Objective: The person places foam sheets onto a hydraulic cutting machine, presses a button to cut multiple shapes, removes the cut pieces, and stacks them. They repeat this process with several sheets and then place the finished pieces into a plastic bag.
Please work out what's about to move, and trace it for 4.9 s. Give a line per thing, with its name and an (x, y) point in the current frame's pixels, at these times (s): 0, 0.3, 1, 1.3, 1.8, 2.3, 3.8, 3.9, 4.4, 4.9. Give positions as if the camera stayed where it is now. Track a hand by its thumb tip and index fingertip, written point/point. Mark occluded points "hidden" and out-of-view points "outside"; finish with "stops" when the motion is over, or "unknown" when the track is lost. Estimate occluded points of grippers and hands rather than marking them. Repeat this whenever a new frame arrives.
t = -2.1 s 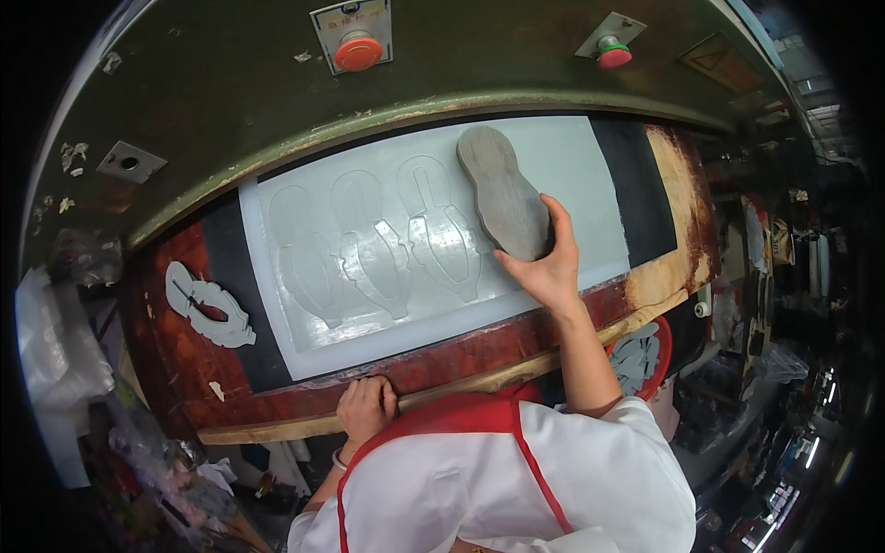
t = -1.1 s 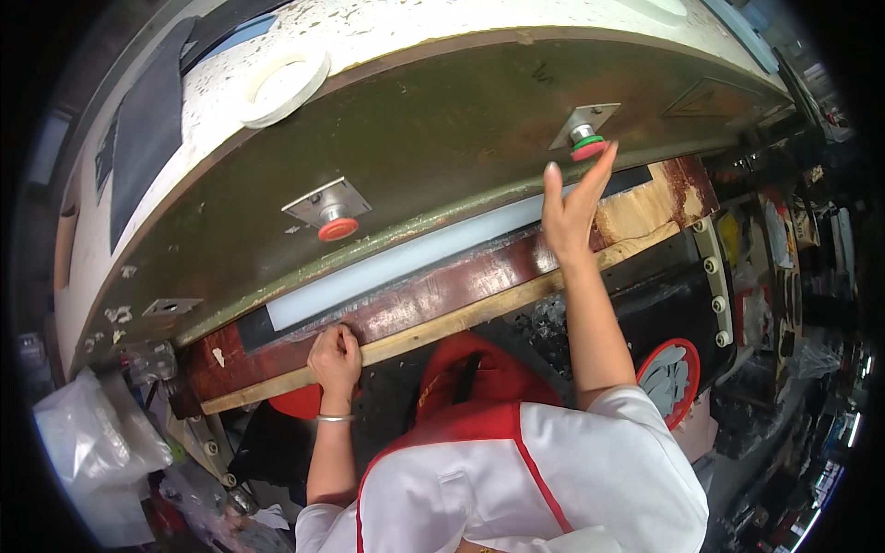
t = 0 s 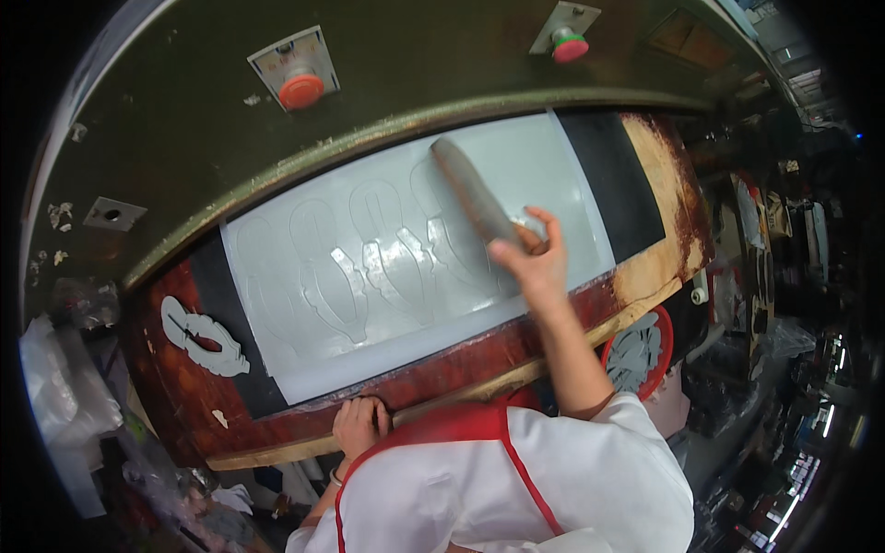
sole-shaped cutting die: (476, 198) (514, 195) (503, 171) (499, 162) (493, 148) (507, 229) hidden hidden (508, 129) (530, 182)
grey foam sheets: (408, 242) (408, 242) (408, 242) (408, 242) (408, 242) (414, 241) (378, 201) (378, 201) (378, 201) (391, 246)
sliding wooden press table: (436, 364) (440, 361) (409, 220) (427, 210) (514, 248) (463, 364) (428, 218) (422, 218) (418, 268) (533, 421)
left hand: (381, 407)/(378, 408) (379, 401)/(376, 401) (301, 275)/(301, 278) (288, 268)/(287, 268) (311, 315)/(308, 316) (332, 346)/(318, 314) (308, 261)/(308, 249) (310, 263)/(312, 253) (349, 313)/(347, 305) (408, 368)/(404, 351)
right hand: (485, 260)/(519, 214) (514, 248)/(549, 203) (515, 58)/(591, 50) (485, 159)/(524, 135) (495, 215)/(509, 198) (504, 284)/(536, 234) (517, 66)/(589, 53) (508, 109)/(567, 86) (479, 258)/(486, 244) (521, 226)/(557, 188)

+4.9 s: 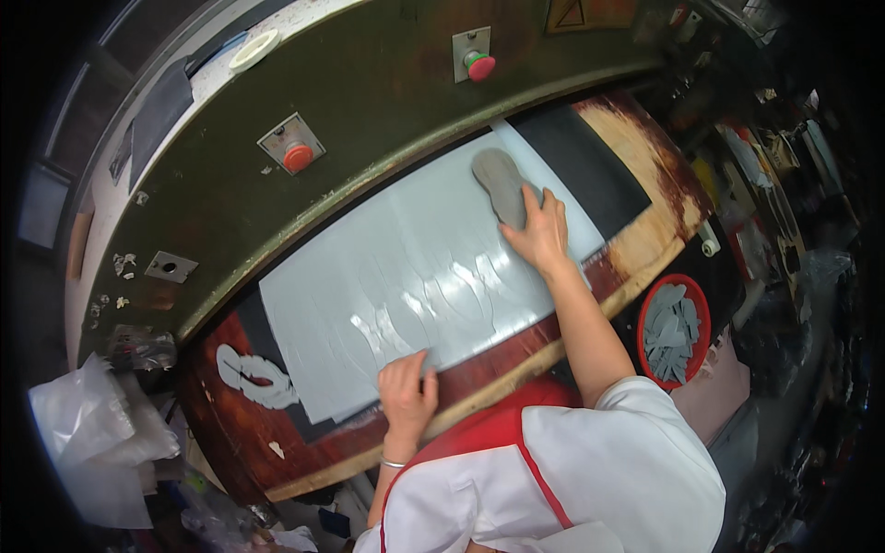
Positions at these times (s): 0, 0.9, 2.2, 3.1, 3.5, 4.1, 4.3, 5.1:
sole-shaped cutting die: (503, 189) (634, 237) stops
grey foam sheets: (408, 276) (439, 289) (438, 290) (432, 291) (446, 297) (439, 292) (445, 293) (447, 294)
stack of grey cut foam pieces: hidden hidden (571, 345) (518, 367) (337, 303) (438, 351) (282, 350) (396, 368)
left hand: (433, 372)/(426, 356) (546, 376)/(541, 337) (573, 368)/(574, 326) (513, 374)/(521, 357) (359, 336)/(356, 315) (433, 356)/(425, 340) (293, 365)/(285, 344) (386, 375)/(381, 364)
right hand: (508, 229)/(528, 188) (596, 314)/(593, 269) (592, 348)/(572, 333) (548, 376)/(530, 365) (552, 372)/(540, 357) (523, 382)/(503, 375) (524, 386)/(507, 375) (494, 395)/(471, 391)

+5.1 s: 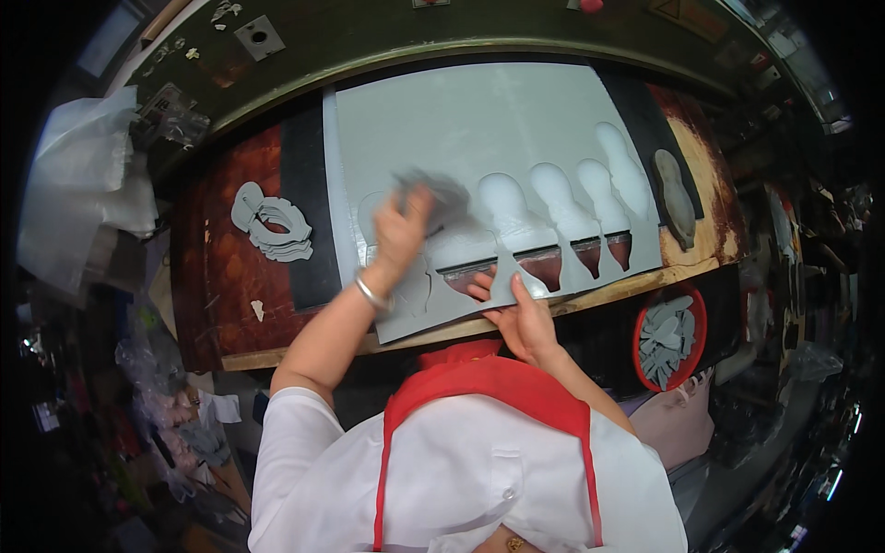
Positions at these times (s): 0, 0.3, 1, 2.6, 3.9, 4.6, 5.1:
grey foam sheets: (491, 187) (496, 189) (495, 177) (529, 132) (529, 132) (475, 102) (456, 98)
stack of grey cut foam pieces: (433, 202) (327, 143) (409, 251) (649, 243) (625, 266) (212, 199) (261, 224)
left hand: (423, 200)/(417, 197) (335, 184)/(333, 170) (408, 276)/(402, 242) (636, 276)/(642, 258) (663, 250)/(668, 238) (233, 190)/(213, 174) (411, 210)/(394, 191)
right hand: (517, 273)/(491, 267) (502, 290)/(489, 278) (454, 292)/(432, 269) (692, 273)/(675, 280) (643, 285)/(633, 253) (575, 132)/(567, 129) (662, 128)/(668, 139)

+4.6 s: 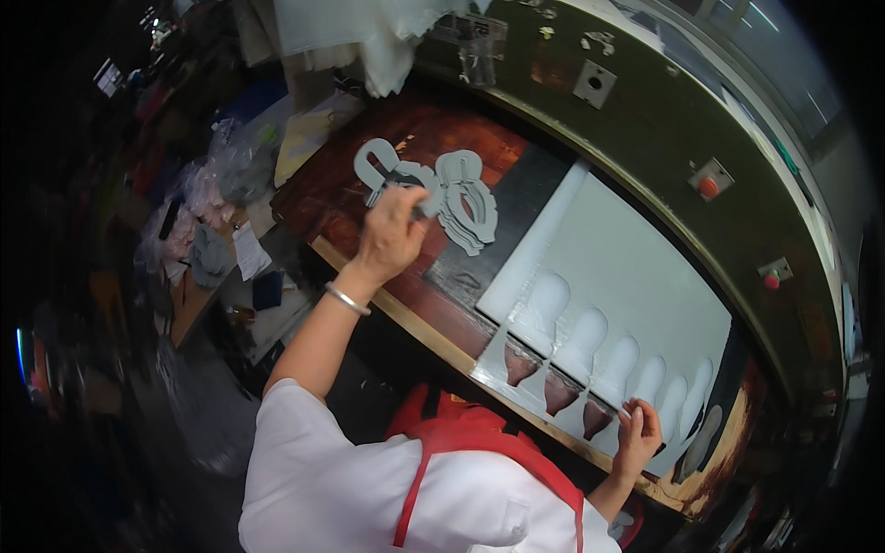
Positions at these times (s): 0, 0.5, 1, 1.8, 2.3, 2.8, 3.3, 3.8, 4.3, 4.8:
sole-shaped cutting die: (700, 442) (700, 442) (700, 442) (716, 368) (560, 263) (548, 255) (548, 255) (548, 255) (516, 304) (566, 342)
grey foam sheets: (615, 318) (607, 319) (613, 303) (635, 285) (630, 262) (621, 305) (596, 345) (600, 346) (588, 380) (587, 382)
sliding wooden press table: (512, 371) (512, 371) (512, 371) (512, 371) (512, 371) (532, 352) (532, 335) (537, 332) (487, 412) (487, 419)
stack of grey cut foam pieces: (397, 180) (407, 218) stops
left hand: (421, 217)/(421, 194) (504, 351)/(509, 326) (518, 336)/(515, 319) (537, 250)/(535, 233) (541, 259)/(541, 240) (533, 244)/(532, 226) (509, 293)/(494, 301) (500, 306)/(489, 314) (460, 384)/(447, 385) (458, 390)/(448, 391)
right hand: (637, 412)/(636, 402) (691, 441)/(687, 449) (687, 438)/(680, 441) (698, 389)/(717, 382) (555, 279)/(586, 256) (647, 284)/(673, 282) (716, 366)/(737, 396) (622, 403)/(626, 398) (508, 363)/(550, 335) (548, 391)/(591, 369)

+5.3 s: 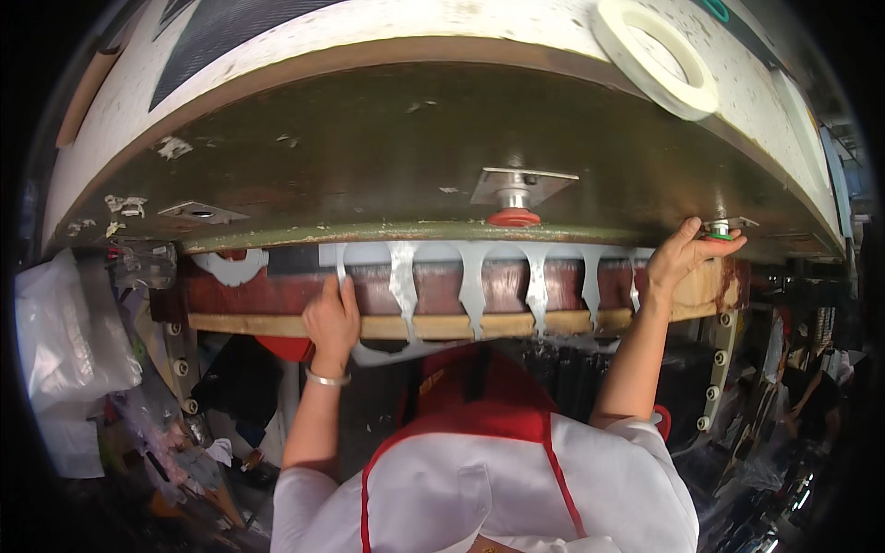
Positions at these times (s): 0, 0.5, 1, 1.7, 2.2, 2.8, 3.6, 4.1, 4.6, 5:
sole-shaped cutting die: (468, 213) (474, 230) (453, 282) (526, 265) (526, 265) (526, 265) (579, 265) (559, 184) (536, 114) (517, 70)
grey foam sheets: (477, 276) (506, 281) (515, 315) (498, 301) (483, 248) (500, 265) (498, 291) (495, 232) (491, 149) (478, 76)
sliding wooden press table: (449, 297) (475, 301) (459, 402) (460, 375) (482, 281) (486, 313) (484, 393) (472, 285) (515, 155) (473, 132)
left hand: (348, 279)/(340, 288) (338, 288)/(340, 295) (358, 385)/(352, 386) (355, 364)/(352, 366) (335, 263)/(334, 270) (332, 307)/(336, 318) (353, 381)/(350, 382) (324, 268)/(321, 277) (302, 123)/(296, 131) (307, 123)/(307, 140)
right hand: (691, 216)/(736, 238) (555, 332)/(562, 319) (444, 340)/(467, 295) (552, 284)/(624, 236) (662, 197)/(718, 210) (601, 309)/(613, 298) (563, 316)/(617, 282) (628, 122)/(696, 147) (526, 132)/(533, 143) (546, 117)/(548, 125)

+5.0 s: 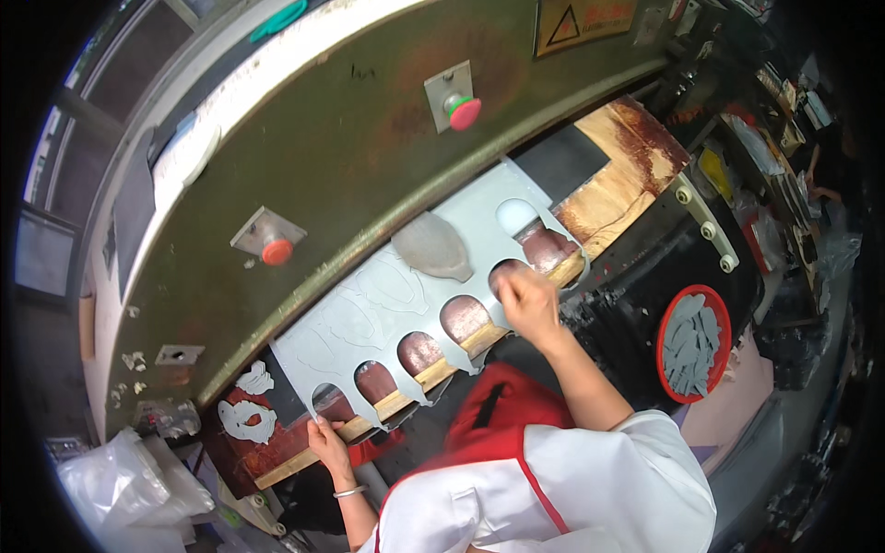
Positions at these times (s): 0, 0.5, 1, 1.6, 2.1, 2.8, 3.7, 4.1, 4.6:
sole-shaped cutting die: (431, 246) (484, 263) (468, 220) hidden hidden (476, 224) (438, 150) stops
grey foam sheets: (415, 304) (448, 333) (430, 322) (404, 301) (393, 285) (428, 316) (402, 298) (375, 289) (375, 260)
sliding wooden press table: (449, 339) (495, 428) (478, 410) (431, 318) (426, 298) (488, 429) (436, 377) (420, 309) (454, 254)
left hand: (315, 416)/(327, 422) (368, 472)/(379, 477) (348, 457)/(357, 456) (284, 378)/(298, 385) (284, 381)/(300, 395) (346, 460)/(358, 466) (309, 403)/(314, 411) (267, 359)/(272, 368) (271, 363)/(276, 366)
right hand: (497, 280)/(502, 282) (508, 319)/(520, 256) (482, 240)/(498, 176) (433, 137)/(483, 82) (507, 191)/(514, 197) (506, 265)/(524, 222) (432, 126)/(480, 80) (387, 125)/(434, 74) (473, 174)/(481, 181)

